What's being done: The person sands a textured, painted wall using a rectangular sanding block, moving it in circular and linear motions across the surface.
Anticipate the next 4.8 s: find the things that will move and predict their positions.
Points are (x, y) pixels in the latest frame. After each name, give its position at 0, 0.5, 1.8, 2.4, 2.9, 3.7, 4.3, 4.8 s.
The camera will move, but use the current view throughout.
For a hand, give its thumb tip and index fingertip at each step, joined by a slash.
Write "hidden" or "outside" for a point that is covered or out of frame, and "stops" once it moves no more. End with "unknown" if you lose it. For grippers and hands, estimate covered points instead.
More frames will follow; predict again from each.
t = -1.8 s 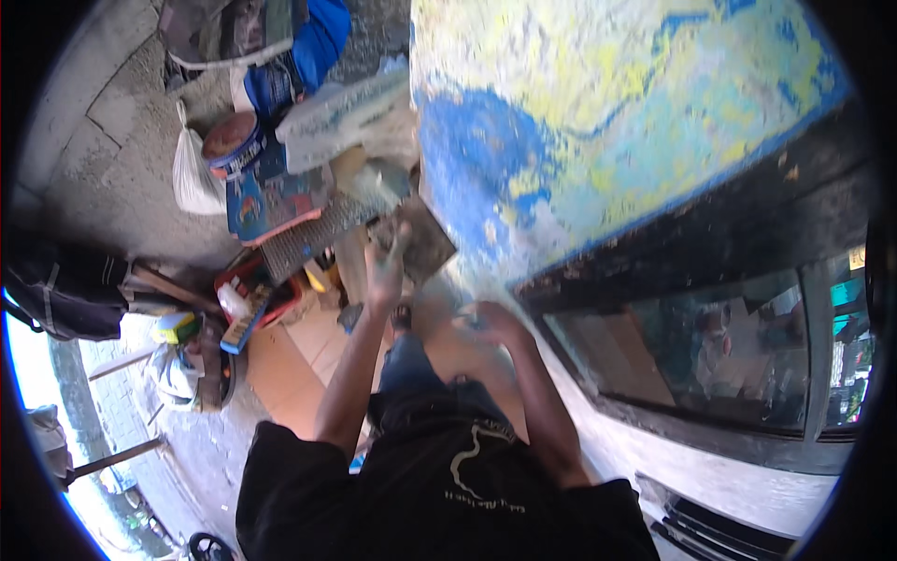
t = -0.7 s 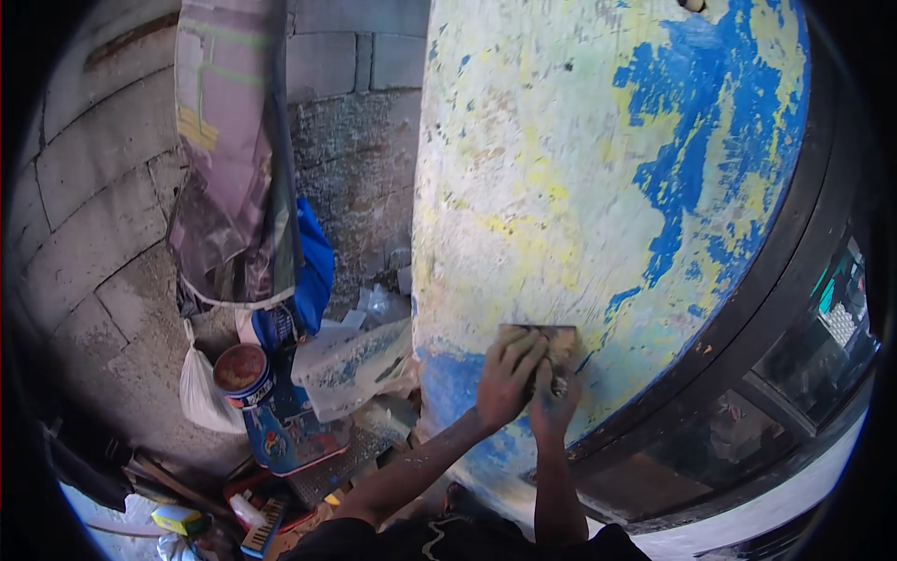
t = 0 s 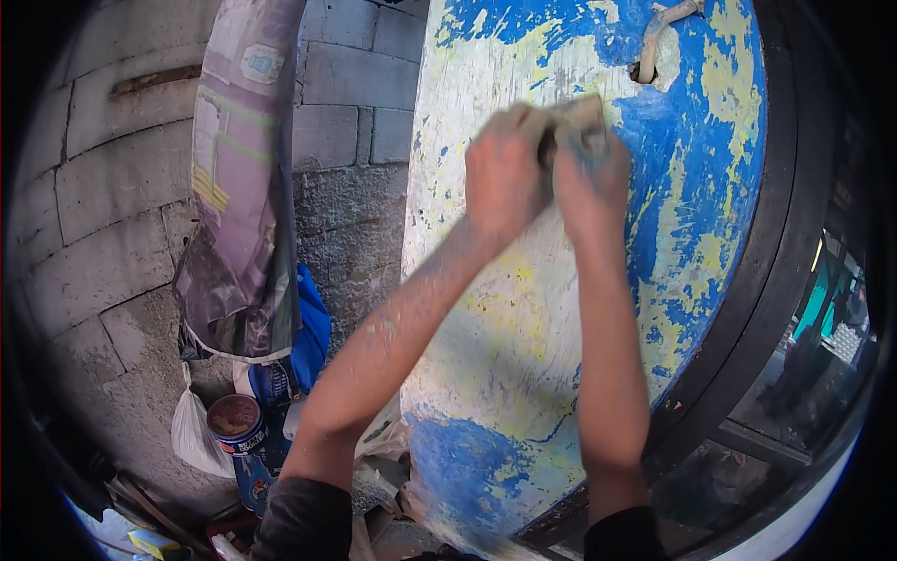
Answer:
rectangular metal scraper plate: (568, 123) (521, 51) (474, 66) (461, 54) (499, 63) (523, 63) (535, 61) (531, 58)
left hand: (544, 148)/(544, 129) (528, 63)/(513, 47) (462, 60)/(456, 50) (457, 52)/(453, 41) (486, 70)/(482, 56) (504, 62)/(495, 49) (510, 66)/(509, 53) (518, 66)/(514, 49)
right hand: (564, 121)/(557, 127) (516, 34)/(527, 46) (465, 31)/(464, 51) (456, 26)/(460, 42) (489, 38)/(493, 55) (506, 32)/(506, 52) (526, 35)/(522, 49) (537, 29)/(531, 49)

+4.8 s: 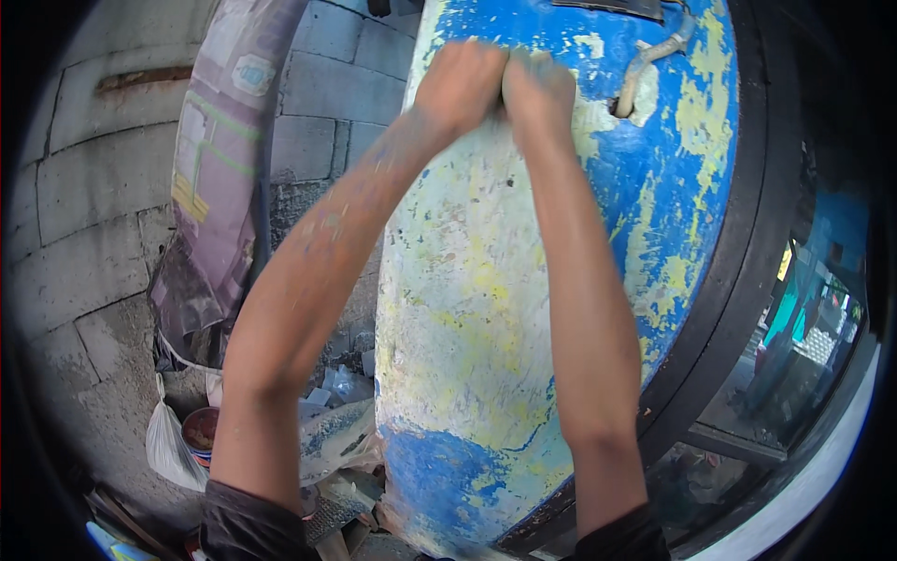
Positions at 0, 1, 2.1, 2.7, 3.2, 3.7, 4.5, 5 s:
rectangular metal scraper plate: (510, 84) (560, 126) (534, 45) (527, 67) (484, 90) (435, 71) (429, 56) (395, 26)
left hand: (496, 92)/(494, 74) (528, 122)/(548, 103) (518, 56)/(521, 35) (509, 76)/(503, 57) (470, 87)/(463, 72) (433, 70)/(431, 59) (425, 45)/(418, 30) (390, 23)/(380, 11)
right hand: (518, 56)/(510, 74) (558, 94)/(539, 106) (531, 21)/(528, 40) (520, 42)/(511, 60) (478, 55)/(483, 65) (441, 45)/(452, 63) (426, 16)/(433, 32) outside/(394, 6)

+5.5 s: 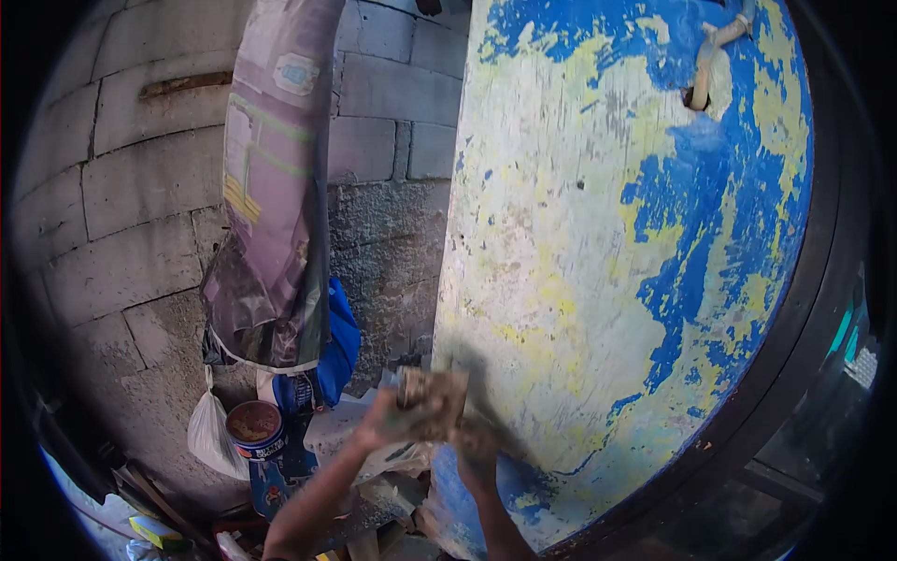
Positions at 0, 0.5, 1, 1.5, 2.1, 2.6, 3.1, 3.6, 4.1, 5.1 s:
rectangular metal scraper plate: (433, 401) (389, 460) (407, 472) (408, 476) (443, 533) (448, 555) (468, 534) (508, 518) (472, 555) (491, 559)
left hand: (437, 399)/(437, 392) (381, 440)/(387, 441) (403, 453)/(399, 459) (403, 472)/(408, 457) (437, 523)/(429, 520) (444, 551)/(440, 548) (455, 549)/(447, 544) (449, 551)/(446, 550) (435, 549)/(431, 552) (336, 528)/(331, 539)
right hand: (447, 426)/(458, 412) (422, 469)/(412, 469) (422, 477)/(418, 479) (426, 482)/(434, 493) (467, 534)/(466, 542) (461, 554)/(457, 557) (476, 544)/(477, 548) (510, 531)/(512, 532) (484, 555)/(486, 560) (504, 555)/outside

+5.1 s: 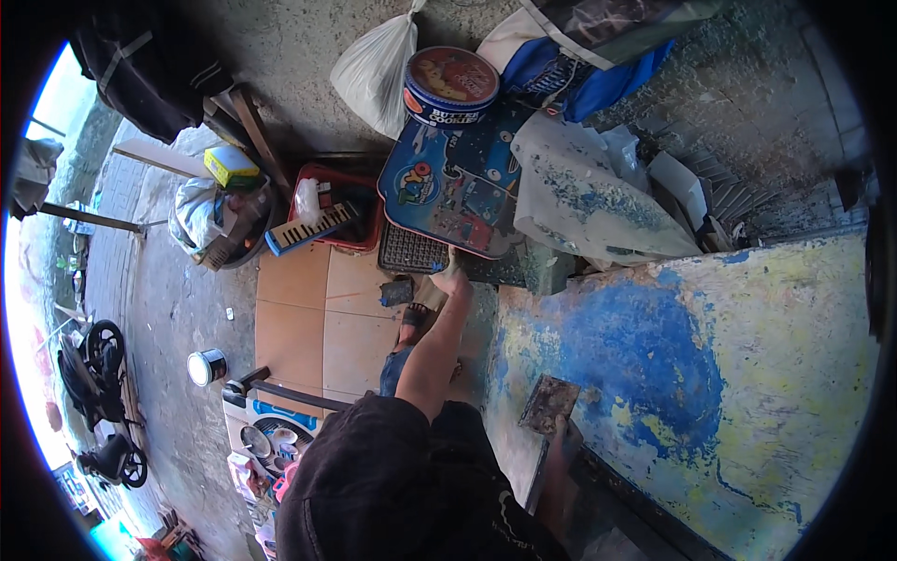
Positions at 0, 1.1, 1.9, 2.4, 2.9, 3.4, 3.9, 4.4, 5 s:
rectangular metal scraper plate: (549, 405) (546, 411) (544, 397) (549, 376) (580, 226) (636, 165) (701, 195) (634, 291) (477, 316)
translucent white plastic sheet: (591, 196) (591, 196) (591, 196) (591, 196) (616, 206) (605, 192) (645, 200) (651, 204) (635, 198)
left hand: (453, 242)/(434, 246) (447, 240)/(442, 262) (482, 252)/(494, 232) (478, 251)/(490, 231) (505, 287)/(504, 272) (489, 254)/(486, 258) (639, 192)/(626, 180) (665, 195)/(648, 176) (470, 302)/(467, 288)
right hand: (562, 415)/(555, 424) (558, 419)/(555, 429) (554, 403)/(546, 414) (558, 382)/(553, 394) (596, 229)/(589, 233) (655, 168)/(649, 176) (699, 194)/(695, 195) (636, 312)/(631, 309) (507, 315)/(506, 309)

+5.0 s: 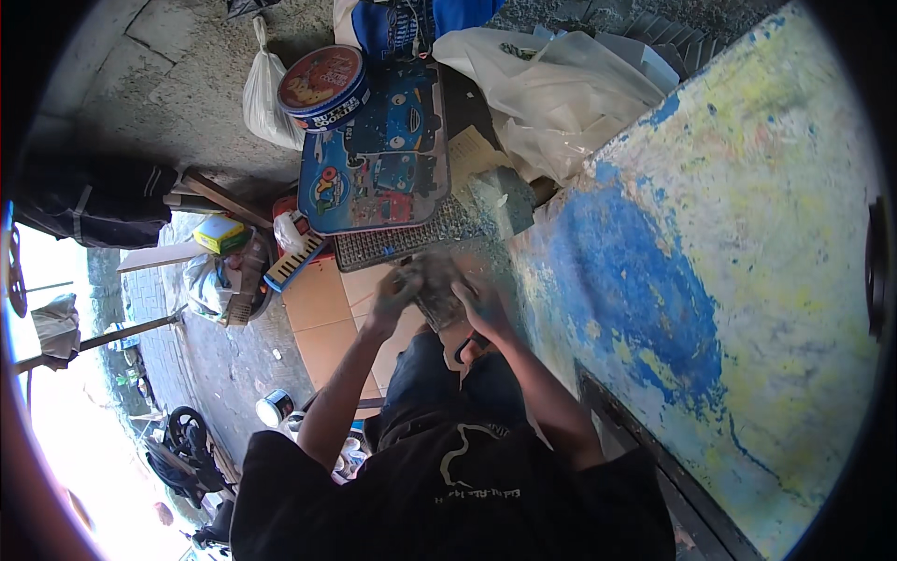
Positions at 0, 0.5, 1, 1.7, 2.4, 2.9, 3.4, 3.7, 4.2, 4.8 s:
rectangular metal scraper plate: (436, 288) (350, 345) (447, 262) (506, 236) (443, 274) (459, 269) (460, 270) (457, 267) (461, 267) (483, 250)
gray and yellow sandpaper sheets: (493, 194) (491, 187) (488, 182) (520, 239) (451, 284) (458, 266) (460, 261) (456, 256) (457, 257) (482, 257)
left hand: (419, 278)/(417, 263) (334, 342)/(332, 341) (424, 252)/(424, 249) (479, 217)/(481, 217) (423, 264)/(426, 261) (440, 259)/(439, 260) (443, 259)/(439, 249) (443, 252)/(437, 239) (449, 256)/(444, 244) (472, 235)/(474, 235)
right hand: (465, 276)/(467, 268) (503, 198)/(534, 189) (503, 192)/(529, 177) (530, 252)/(534, 241) (484, 161)/(518, 153) (485, 153)/(516, 149) (478, 153)/(504, 153) (482, 160)/(511, 154) (483, 153)/(508, 158) (504, 245)/(512, 232)

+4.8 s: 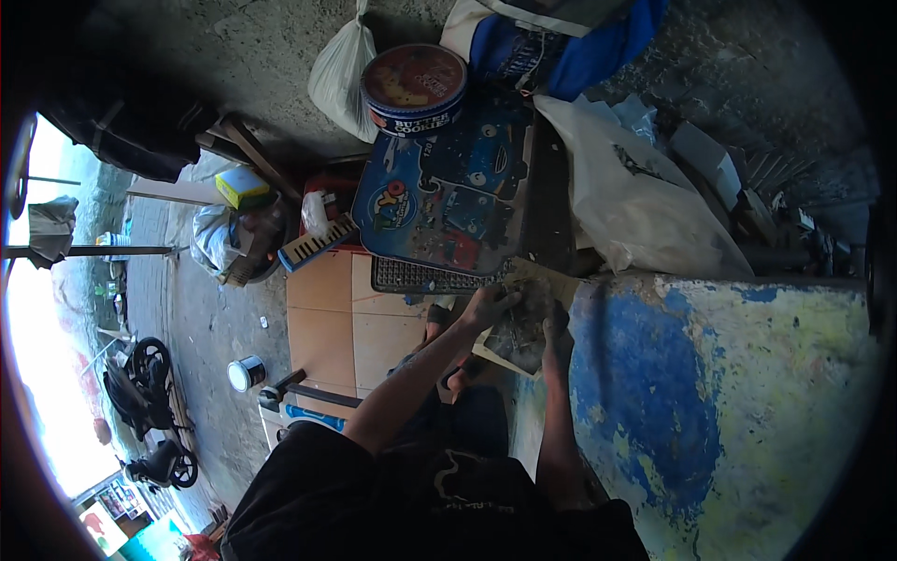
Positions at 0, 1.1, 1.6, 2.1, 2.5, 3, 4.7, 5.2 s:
rectangular metal scraper plate: (524, 309) (499, 308) (511, 321) (506, 308) (627, 336) hidden hidden hidden
gray and yellow sandpaper sheets: (528, 323) (553, 249) (544, 228) (549, 243) (549, 243) (549, 243) hidden hidden
left hand: (519, 292)/(519, 290) (481, 295)/(487, 288) (502, 307)/(510, 306) (505, 302)/(511, 292) (630, 359)/(630, 317) unknown
right hand: (548, 314)/(556, 300) (564, 231)/(582, 217) (556, 218)/(589, 206) (560, 276)/(585, 253) (613, 358)/(638, 326) unknown

